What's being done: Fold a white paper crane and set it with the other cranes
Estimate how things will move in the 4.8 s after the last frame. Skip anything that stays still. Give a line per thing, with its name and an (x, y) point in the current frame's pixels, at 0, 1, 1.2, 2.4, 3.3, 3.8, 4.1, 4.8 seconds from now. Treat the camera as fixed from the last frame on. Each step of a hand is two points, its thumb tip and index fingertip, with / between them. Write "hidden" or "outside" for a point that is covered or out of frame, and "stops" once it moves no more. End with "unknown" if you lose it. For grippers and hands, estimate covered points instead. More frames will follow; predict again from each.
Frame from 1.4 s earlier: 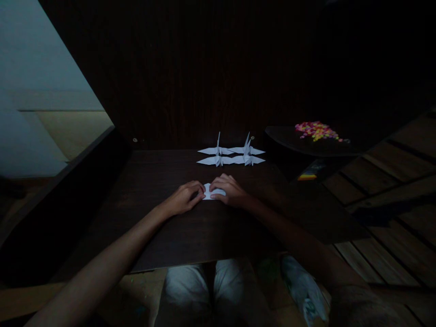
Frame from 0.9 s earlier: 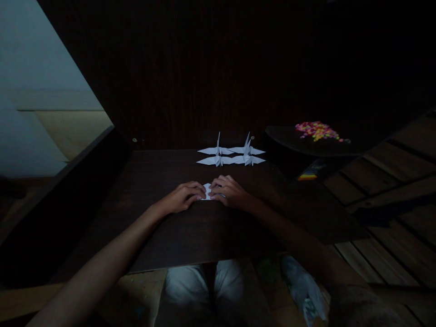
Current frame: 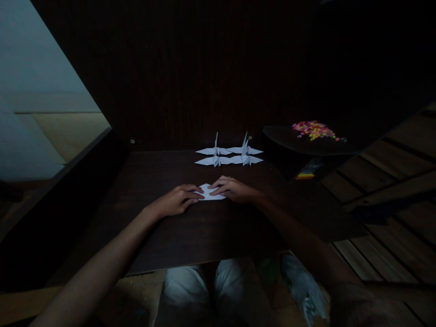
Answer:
left hand: (197, 200)/(206, 200) (198, 195)/(204, 190) (203, 197)/(206, 192) (205, 197)/(204, 194) (207, 198)/(205, 194) (206, 198)/(205, 195) (209, 198)/(211, 192) (207, 197)/(212, 195)
right hand: (219, 193)/(208, 197) (215, 190)/(215, 190) (213, 191)/(213, 192) (211, 196)/(213, 197) (212, 197)/(213, 197) unknown

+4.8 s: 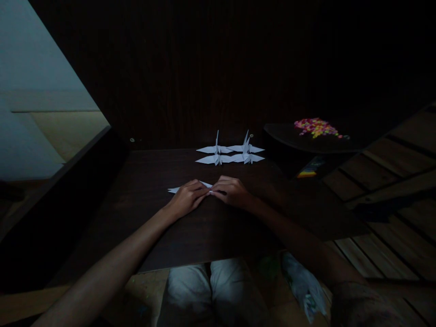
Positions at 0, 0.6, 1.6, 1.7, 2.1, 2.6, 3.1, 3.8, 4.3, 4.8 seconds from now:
left hand: (209, 195)/(214, 193) (207, 196)/(214, 193) (206, 194)/(210, 192) (206, 194)/(210, 192) (207, 193)/(209, 191) (207, 194)/(209, 192) (205, 194)/(210, 192) (199, 192)/(206, 189) (202, 195)/(209, 190) (197, 191)/(202, 188)

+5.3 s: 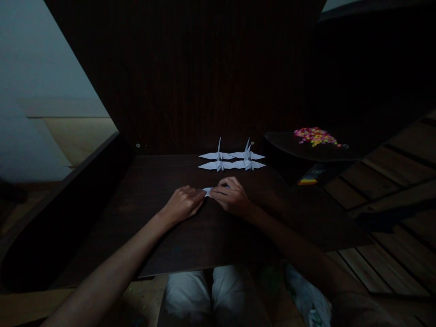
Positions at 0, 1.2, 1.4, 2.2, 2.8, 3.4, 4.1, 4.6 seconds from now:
partly folded white paper crane: (207, 192) (209, 207) (210, 208) (208, 197) (213, 203) (215, 204) (208, 203) (214, 206)
left hand: (204, 199)/(207, 195) (208, 198)/(210, 200) (211, 200)/(213, 199) (204, 186)/(204, 190) (212, 196)/(207, 194) (208, 198)/(206, 197) (202, 197)/(204, 198) (208, 208)/(212, 202)
right hand: (213, 196)/(208, 196) (210, 195)/(213, 200) (211, 194)/(216, 201) (211, 190)/(219, 187) (210, 191)/(213, 196) (213, 188)/(210, 200) (216, 198)/(215, 197) (217, 202)/(216, 204)

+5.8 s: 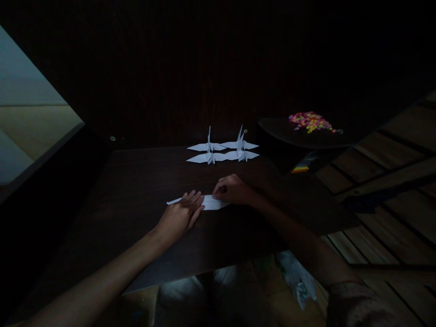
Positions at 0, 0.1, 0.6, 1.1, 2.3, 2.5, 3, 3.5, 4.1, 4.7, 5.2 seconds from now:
left hand: (201, 208)/(205, 198) (202, 208)/(205, 197) (201, 206)/(205, 189) (201, 207)/(206, 192) (201, 208)/(207, 198) (201, 208)/(207, 196) (201, 208)/(209, 196) (200, 209)/(207, 199) (201, 209)/(207, 198) (202, 209)/(208, 197) (202, 209)/(210, 197)

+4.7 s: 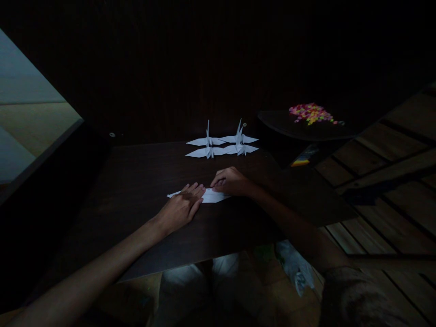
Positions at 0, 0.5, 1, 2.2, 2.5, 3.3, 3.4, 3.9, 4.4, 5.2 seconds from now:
partly folded white paper crane: (207, 195) (207, 195) (208, 195) (209, 195) (209, 196) (206, 196) (206, 194) (202, 189) (200, 187) (200, 185)
left hand: (201, 202)/(207, 191) (202, 203)/(209, 191) (202, 202)/(209, 191) (203, 202)/(212, 191) (202, 203)/(213, 191) (202, 201)/(204, 186) (201, 202)/(200, 188) (198, 194)/(195, 183) (193, 189)/(194, 188) (190, 187)/(192, 186)

